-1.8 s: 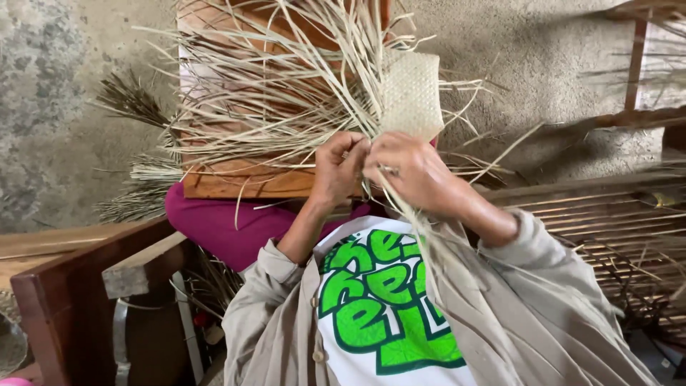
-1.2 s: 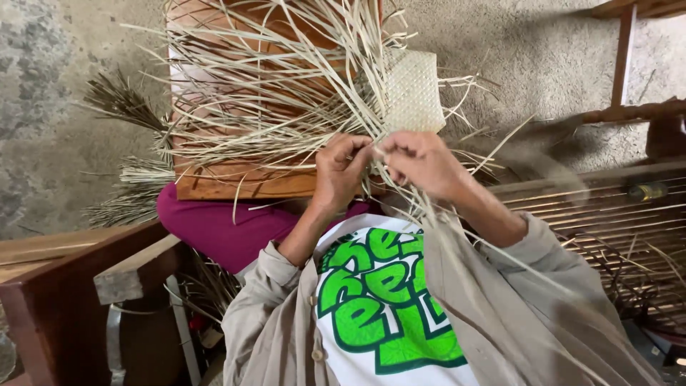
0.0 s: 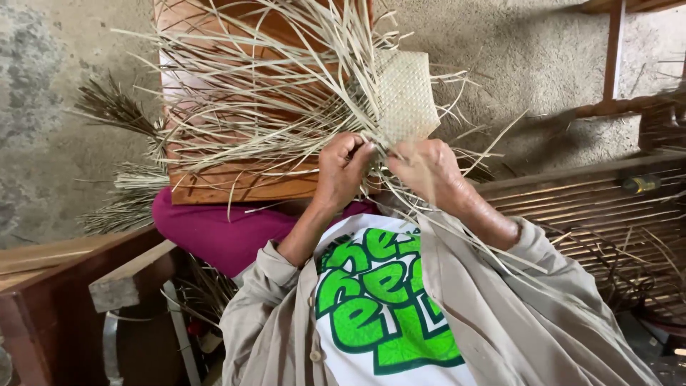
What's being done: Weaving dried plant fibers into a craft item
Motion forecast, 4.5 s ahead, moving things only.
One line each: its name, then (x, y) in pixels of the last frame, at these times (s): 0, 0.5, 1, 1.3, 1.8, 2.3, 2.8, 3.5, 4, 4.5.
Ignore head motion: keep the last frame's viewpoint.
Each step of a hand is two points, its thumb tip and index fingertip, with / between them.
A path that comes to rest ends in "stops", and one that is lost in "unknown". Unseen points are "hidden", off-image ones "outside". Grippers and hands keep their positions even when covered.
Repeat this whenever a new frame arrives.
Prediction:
partly woven straw piece with loose strands: (394, 98) (388, 90) (394, 97) (394, 100) (392, 92) (390, 81) (390, 99) (392, 106) (378, 99) (379, 103)
left hand: (373, 146)/(366, 150) (371, 144)/(364, 149) (368, 139)/(364, 155) (375, 142)/(367, 156) (376, 142)/(371, 144) (373, 141)/(372, 141) (364, 138)/(365, 141) (379, 145)/(370, 134) (298, 97)/(260, 94) (360, 137)/(350, 140)
right hand: (385, 162)/(402, 170) (372, 139)/(360, 135) (371, 165)/(382, 165) (392, 164)/(392, 165) (382, 141)/(376, 146) (374, 135)/(388, 132) (373, 188)/(382, 177) (366, 177)/(376, 188) (357, 164)/(369, 182) (365, 175)/(376, 178)

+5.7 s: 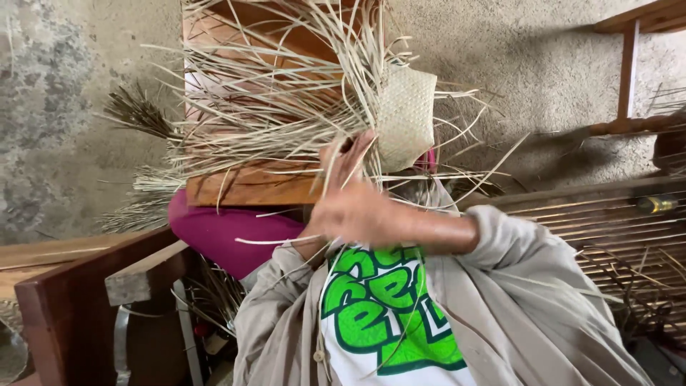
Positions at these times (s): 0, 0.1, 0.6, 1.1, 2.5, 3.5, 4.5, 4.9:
left hand: (373, 146)/(372, 150) (371, 144)/(373, 145) (360, 175)/(359, 186) (358, 152)/(356, 149) (371, 152)/(372, 153) (383, 156)/(378, 156) (382, 154)/(382, 156) (380, 154)/(382, 161)
right hand: (319, 227)/(312, 221) (304, 259)/(293, 256) (361, 169)/(379, 176) (372, 164)/(379, 173) (372, 175)/(377, 175) (386, 156)/(371, 141) (385, 175)/(389, 176) (396, 169)/(404, 172)

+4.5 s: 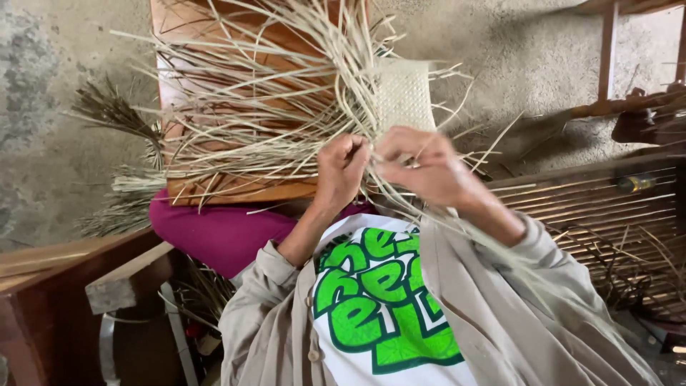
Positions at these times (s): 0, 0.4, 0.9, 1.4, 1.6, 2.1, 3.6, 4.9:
partly woven straw piece with loose strands: (391, 100) (390, 101) (388, 97) (390, 98) (391, 101) (392, 101) (387, 108) (377, 101)
left hand: (370, 146)/(371, 148) (368, 146)/(370, 153) (376, 149)/(369, 154) (368, 146)/(366, 152) (369, 146)/(369, 150) (377, 151)/(374, 152) (367, 142)/(364, 148) (315, 168)/(305, 155)
right hand: (375, 168)/(379, 169) (385, 161)/(393, 163) (380, 151)/(370, 142) (375, 168)/(383, 162) (381, 169)/(392, 167) (392, 163)/(396, 162) (416, 204)/(374, 171) (359, 170)/(371, 189)

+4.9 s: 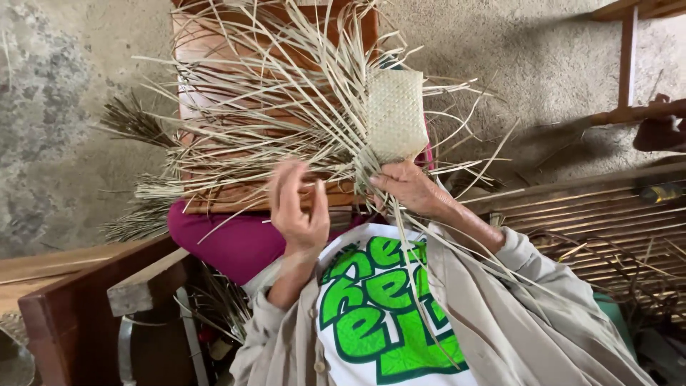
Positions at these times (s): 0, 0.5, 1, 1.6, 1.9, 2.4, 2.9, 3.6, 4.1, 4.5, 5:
left hand: (323, 179)/(313, 167) (339, 146)/(336, 160) (370, 153)/(361, 155) (356, 150)/(353, 152) (357, 138)/(354, 143) (347, 186)/(344, 189) (351, 154)/(342, 156) (359, 165)/(359, 160) (360, 162)/(362, 158) (366, 158)/(368, 164) (375, 169)/(374, 167)
right hand: (366, 181)/(379, 200) (367, 183)/(380, 197) (372, 186)/(387, 184) (359, 160)/(361, 155) (329, 229)/(322, 228) (366, 174)/(379, 176) (374, 175)/(380, 178) (351, 154)/(353, 157) (352, 151)/(356, 150) (368, 183)/(366, 187) (384, 183)/(391, 186)

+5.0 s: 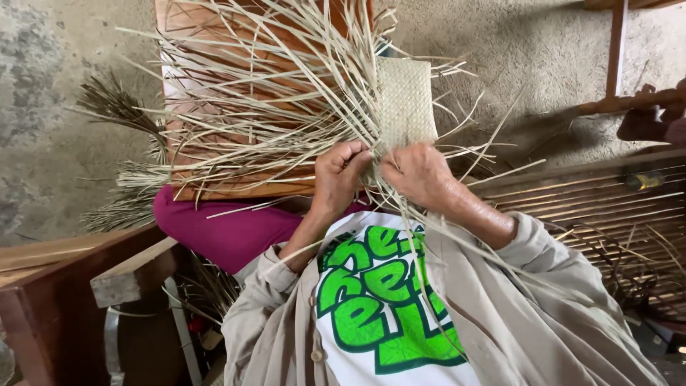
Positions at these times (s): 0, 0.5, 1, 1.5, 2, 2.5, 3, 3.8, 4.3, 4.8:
left hand: (371, 154)/(371, 152) (378, 154)/(372, 154) (375, 145)/(374, 147) (376, 146)/(372, 162) (380, 152)/(373, 158) (374, 145)/(377, 149) (383, 145)/(378, 161) (380, 146)/(375, 153) (377, 142)/(370, 144) (375, 146)/(367, 136)
right hand: (380, 168)/(387, 172) (381, 150)/(377, 156) (379, 158)/(377, 147) (393, 160)/(404, 163) (383, 147)/(374, 152) (386, 161)/(386, 152) (408, 168)/(416, 168) (380, 150)/(377, 135) (423, 182)/(394, 159) (373, 176)/(382, 189)

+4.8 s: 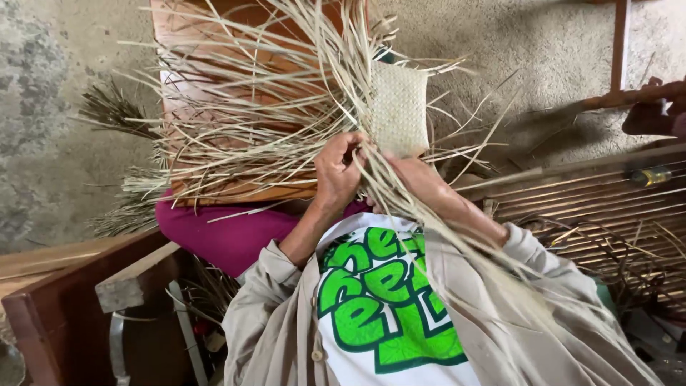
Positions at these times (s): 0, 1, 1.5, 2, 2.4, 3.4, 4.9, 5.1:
partly woven straw piece with loose strands: (388, 108) (382, 101) (382, 102) (375, 103) (352, 100) (353, 98) (362, 94) (363, 98)
left hand: (372, 148)/(363, 139) (260, 180)/(226, 177) (250, 183)/(231, 167) (357, 136)/(358, 145) (335, 133)/(335, 140) (334, 128)/(336, 135) (333, 146)/(330, 146) (338, 154)/(335, 147)
right hand: (369, 180)/(379, 192) (366, 165)/(369, 184) (364, 164)/(365, 181) (353, 166)/(359, 185) (393, 196)/(400, 187) (320, 162)/(322, 154) (367, 142)/(365, 133) (368, 146)/(366, 140)

